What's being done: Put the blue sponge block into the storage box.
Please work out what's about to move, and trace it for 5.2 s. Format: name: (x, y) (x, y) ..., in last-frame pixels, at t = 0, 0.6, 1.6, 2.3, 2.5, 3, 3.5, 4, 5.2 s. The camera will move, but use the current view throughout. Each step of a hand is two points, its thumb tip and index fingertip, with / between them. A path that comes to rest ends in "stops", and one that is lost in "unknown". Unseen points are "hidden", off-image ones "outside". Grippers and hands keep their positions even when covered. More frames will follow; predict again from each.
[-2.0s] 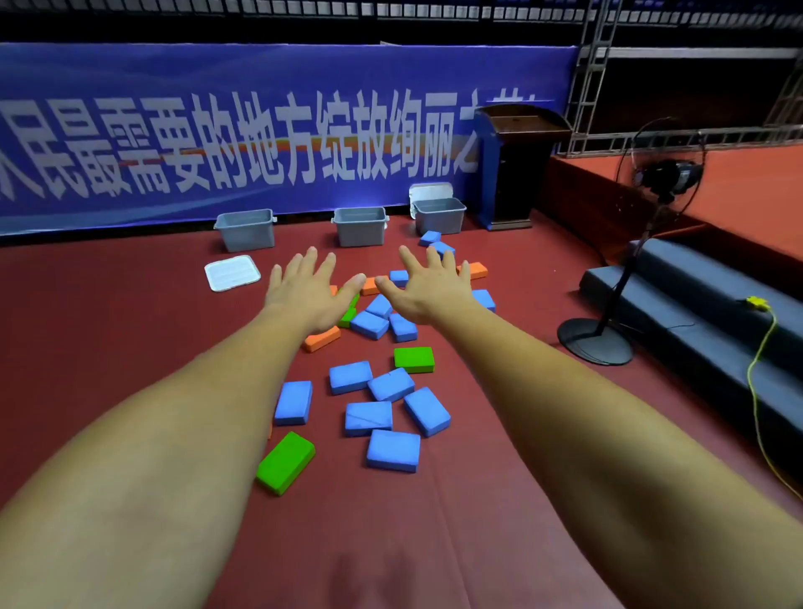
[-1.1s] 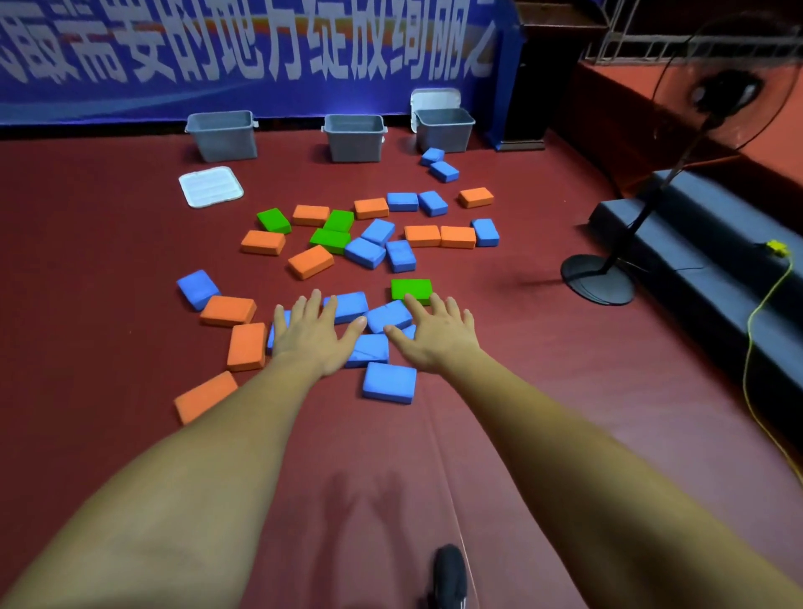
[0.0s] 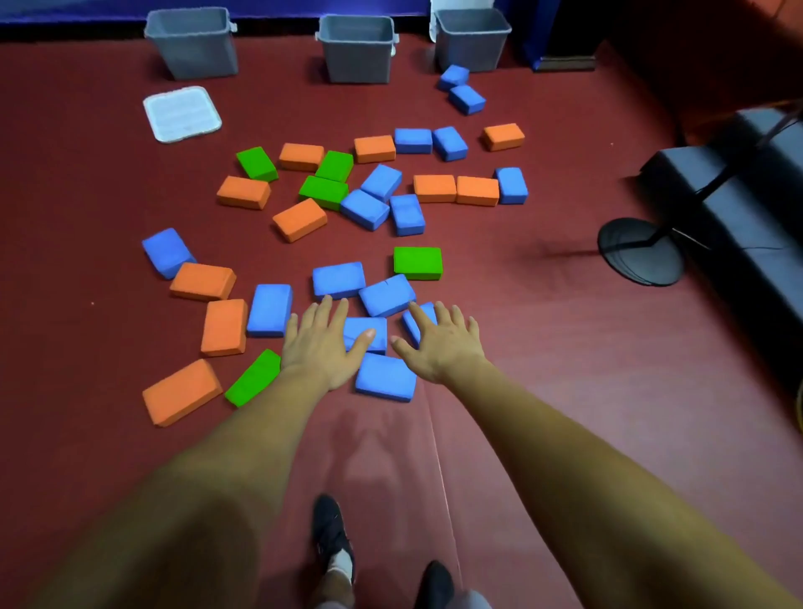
blue sponge block: (385, 377) (385, 377) (387, 376) (411, 381) (409, 379) (409, 379) (415, 380) (459, 339) (597, 135)
blue sponge block: (366, 334) (366, 334) (366, 334) (360, 337) (360, 337) (359, 344) (359, 358) (379, 310) (512, 111)
left hand: (368, 328)/(340, 297) (367, 347)/(351, 325) (363, 375)/(353, 360) (373, 346)/(369, 326) (375, 348)/(374, 324) (374, 357)/(372, 326) (382, 363)/(368, 335) (409, 309)/(383, 279) (550, 103)/(511, 84)
right hand: (395, 337)/(413, 303) (385, 352)/(396, 329) (372, 389)/(377, 360) (391, 386)/(406, 365) (387, 383)/(404, 360) (388, 382)/(404, 360) (395, 380)/(416, 357) (430, 325)/(465, 306) (577, 109)/(612, 104)

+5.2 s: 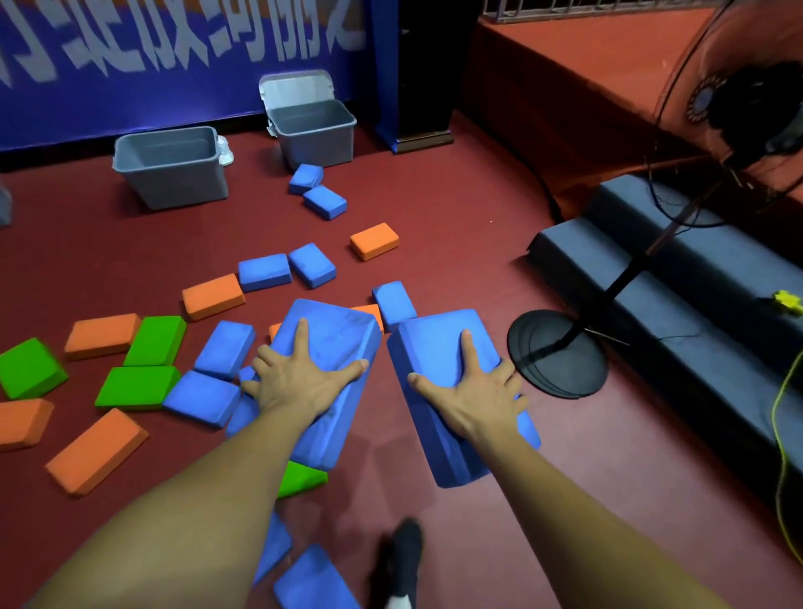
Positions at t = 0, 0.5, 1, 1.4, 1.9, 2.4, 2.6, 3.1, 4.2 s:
blue sponge block: (460, 393) (461, 287) (475, 216) (464, 183) (441, 151) (415, 128) (402, 125) (373, 120) (328, 131)
blue sponge block: (307, 379) (342, 257) (385, 186) (385, 159) (369, 139) (351, 127) (343, 126) (315, 127) (301, 137)
left hand: (367, 358)/(300, 321) (396, 202)/(348, 185) (438, 117)/(396, 108) (430, 84)/(393, 80) (411, 55)/(377, 55) (389, 36)/(358, 38) (377, 33)/(347, 36) (339, 31)/(312, 35) (301, 40)/(284, 45)
right hand: (413, 373)/(469, 332) (427, 202)/(467, 184) (459, 115)/(487, 105) (448, 82)/(469, 75) (427, 51)/(443, 45) (404, 30)/(414, 26) (389, 27)/(399, 24) (351, 25)/(361, 23) (315, 32)/(324, 36)

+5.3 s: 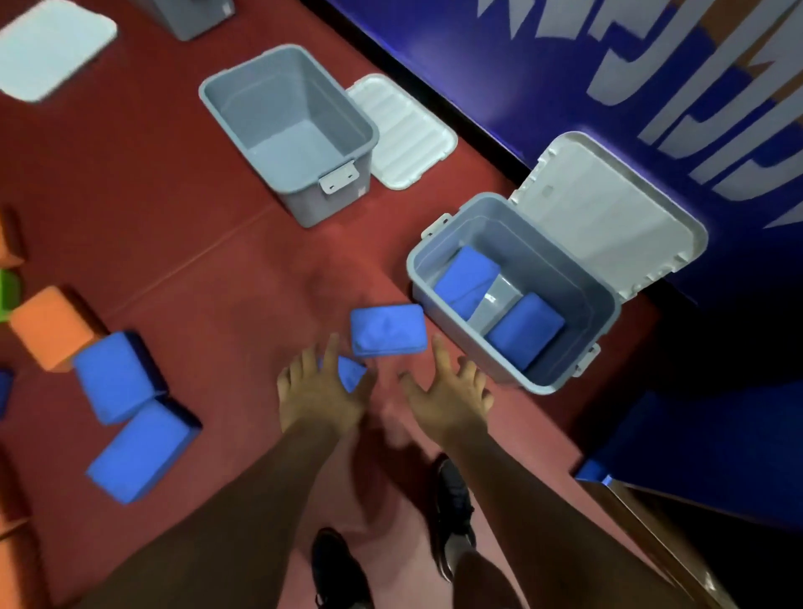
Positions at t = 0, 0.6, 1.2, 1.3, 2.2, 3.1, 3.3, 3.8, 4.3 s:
blue sponge block: (388, 329) (388, 329) (387, 330) (388, 330) (387, 332) (377, 333) (392, 325) (512, 322) (558, 320)
blue sponge block: (348, 373) (348, 373) (328, 396) (324, 392) (305, 380) (321, 362) (330, 347) (438, 319) (494, 300)
left hand: (371, 369)/(329, 335) (355, 399)/(324, 380) (365, 384)/(332, 356) (359, 376)/(324, 352) (340, 360)/(302, 339) (340, 335)/(299, 317) (350, 318)/(307, 294) (470, 296)/(434, 253) (536, 286)/(506, 240)
right hand: (402, 368)/(441, 332) (373, 390)/(387, 358) (373, 355)/(382, 331) (368, 351)/(376, 325) (359, 345)/(376, 308) (359, 334)/(380, 298) (372, 322)/(398, 284) (499, 304)/(539, 278) (549, 297)/(587, 284)

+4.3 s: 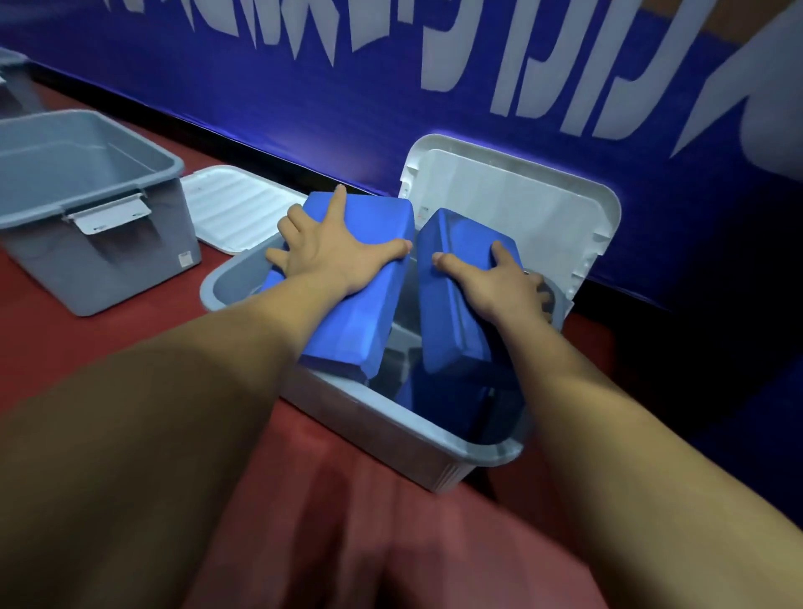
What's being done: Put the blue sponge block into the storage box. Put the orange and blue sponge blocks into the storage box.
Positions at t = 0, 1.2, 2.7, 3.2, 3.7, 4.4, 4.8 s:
blue sponge block: (472, 299) (429, 381) stops
blue sponge block: (341, 281) (355, 358) stops
blue sponge block: outside outside outside outside outside outside (65, 372)
left hand: (410, 243)/(340, 185) outside outside unknown
right hand: (437, 253)/(497, 240) (35, 331)/(119, 278) outside outside outside outside outside

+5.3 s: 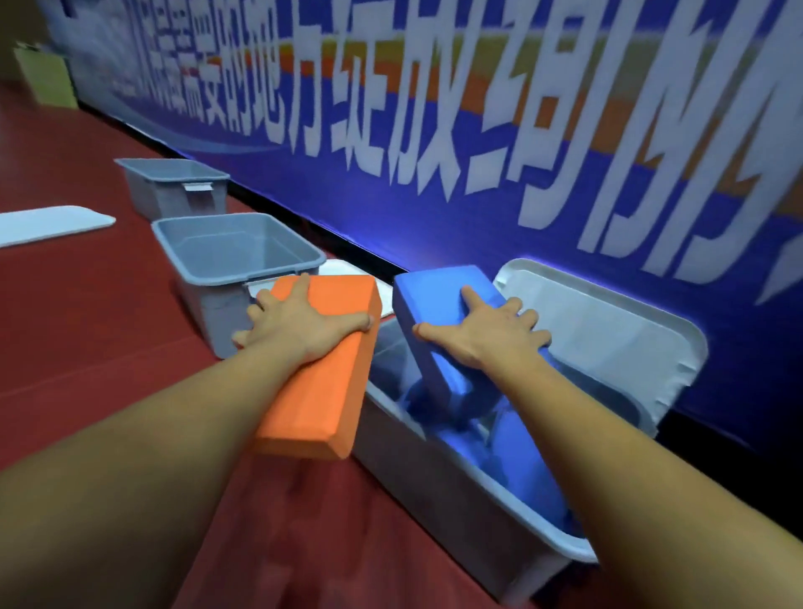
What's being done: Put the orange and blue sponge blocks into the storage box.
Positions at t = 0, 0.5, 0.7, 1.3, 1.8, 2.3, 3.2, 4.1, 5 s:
orange sponge block: (319, 364) (471, 355) (491, 368) (461, 382) stops
blue sponge block: (464, 337) (580, 395) (553, 428) stops
left hand: (373, 318)/(308, 275) (534, 326)/(473, 282) (549, 320)/(478, 283) (397, 348)/(359, 333) (58, 441)/(10, 428) outside outside outside outside
right hand: (418, 327)/(464, 300) (558, 355)/(602, 347) (576, 331)/(618, 328) (438, 329)/(469, 312) (111, 399)/(162, 348) outside outside outside outside

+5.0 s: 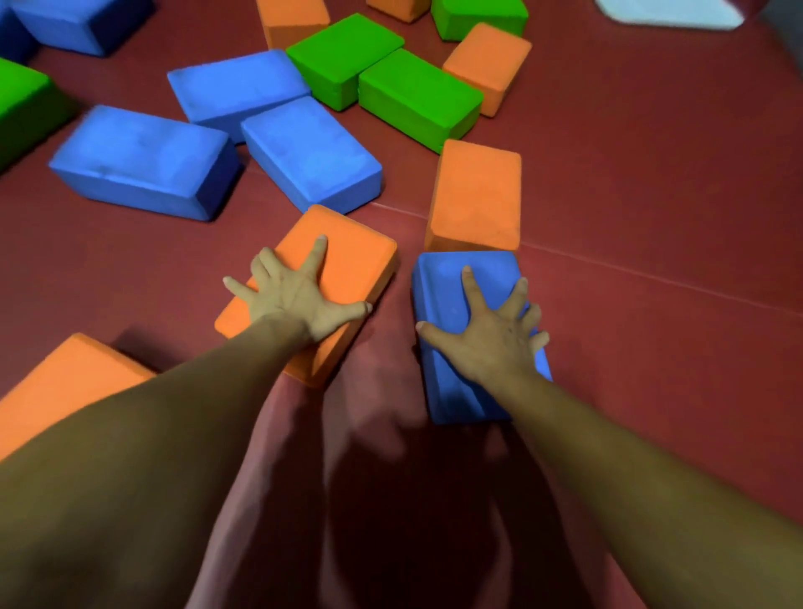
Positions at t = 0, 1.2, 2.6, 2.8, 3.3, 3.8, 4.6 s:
orange sponge block: (310, 291) outside outside outside outside hidden hidden

